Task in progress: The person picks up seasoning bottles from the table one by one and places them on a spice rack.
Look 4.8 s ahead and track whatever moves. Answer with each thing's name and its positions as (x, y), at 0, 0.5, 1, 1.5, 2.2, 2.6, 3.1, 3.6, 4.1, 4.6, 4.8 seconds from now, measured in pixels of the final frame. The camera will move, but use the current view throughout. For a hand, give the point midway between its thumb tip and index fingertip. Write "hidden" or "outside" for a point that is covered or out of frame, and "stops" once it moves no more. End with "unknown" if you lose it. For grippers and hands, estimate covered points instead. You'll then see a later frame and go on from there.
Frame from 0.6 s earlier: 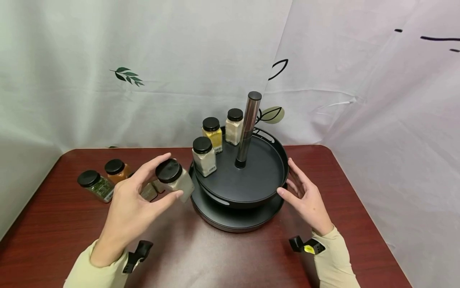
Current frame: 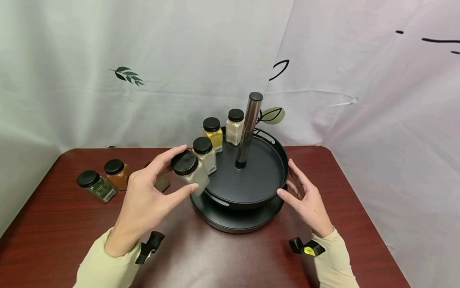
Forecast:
grey-white spice jar: (191, 172) (208, 168) (215, 170) (218, 175) (218, 177) stops
left hand: (187, 169) (205, 164) (214, 166) (218, 170) (219, 173) (216, 173) (201, 176) (163, 177) (131, 182) (100, 180) (91, 179)

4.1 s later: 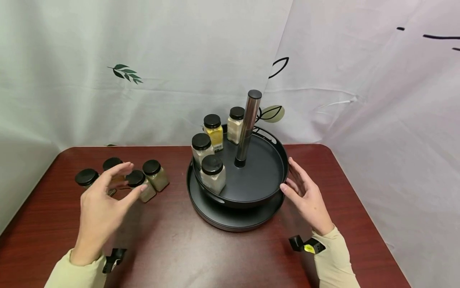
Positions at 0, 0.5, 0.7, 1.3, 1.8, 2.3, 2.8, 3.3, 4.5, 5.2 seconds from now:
green herb jar: (90, 181) (90, 181) (90, 181) (90, 181) (95, 183) (96, 185) (94, 186) (92, 183) (103, 176) (137, 178)
left hand: (130, 177) (100, 174) (91, 173) (84, 178) (83, 182) (85, 185) (84, 185) (81, 182) (93, 176) (130, 178)

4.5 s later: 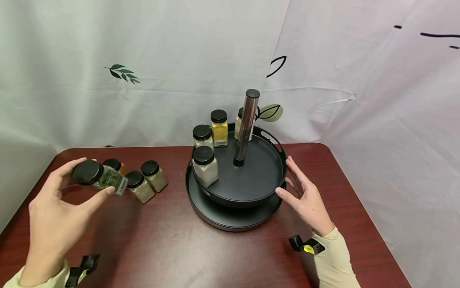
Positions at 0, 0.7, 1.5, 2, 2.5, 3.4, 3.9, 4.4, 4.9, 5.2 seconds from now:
green herb jar: (101, 177) (135, 178) (190, 179) (217, 175) (230, 175) (234, 179) stops
left hand: (91, 177) (128, 179) (184, 180) (213, 175) (226, 172) (231, 175) (231, 176) (224, 177) (180, 175) (147, 172)

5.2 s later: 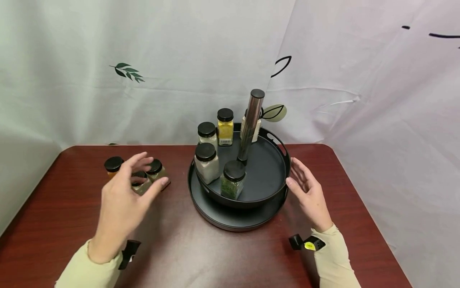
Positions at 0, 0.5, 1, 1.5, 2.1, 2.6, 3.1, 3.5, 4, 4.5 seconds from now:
orange spice jar: (114, 167) (114, 167) (120, 170) (119, 168) (118, 169) (112, 170) (106, 169) (106, 169) (101, 167) (105, 168)
left hand: (150, 168) (109, 155) (111, 163) (114, 168) (111, 170) (106, 170) (98, 168) (99, 168) (96, 166) (99, 169)
right hand: (289, 169) (288, 168) (287, 166) (285, 166) (286, 170) (287, 173) (287, 177) (286, 180) (286, 184) (286, 185)

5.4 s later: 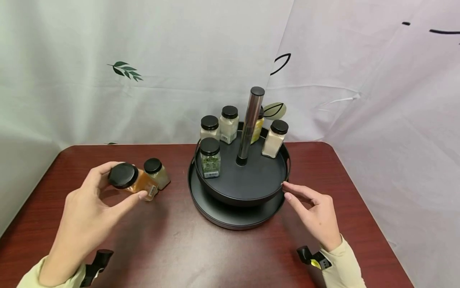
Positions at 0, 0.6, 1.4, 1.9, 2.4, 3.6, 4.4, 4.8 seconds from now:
orange spice jar: (134, 180) (154, 185) (180, 183) (199, 168) (220, 163) (229, 171) stops
left hand: (126, 183) (148, 188) (175, 185) (194, 168) (219, 162) (228, 168) (210, 172) (171, 168)
right hand: (283, 191) (279, 197) (295, 169) (288, 160) (288, 161) (288, 161) (288, 167) (287, 170)

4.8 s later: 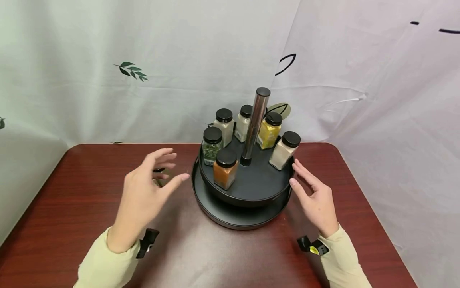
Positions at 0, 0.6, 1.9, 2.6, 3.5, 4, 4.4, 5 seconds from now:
beige spice jar: (148, 186) (148, 186) (149, 194) (148, 195) (142, 195) (146, 192) (163, 190) (207, 181)
left hand: (175, 164) (137, 180) (138, 193) (139, 196) (132, 197) (133, 194) (147, 190) (190, 182)
right hand: (291, 174) (291, 175) (293, 185) (297, 162) (293, 166) stops

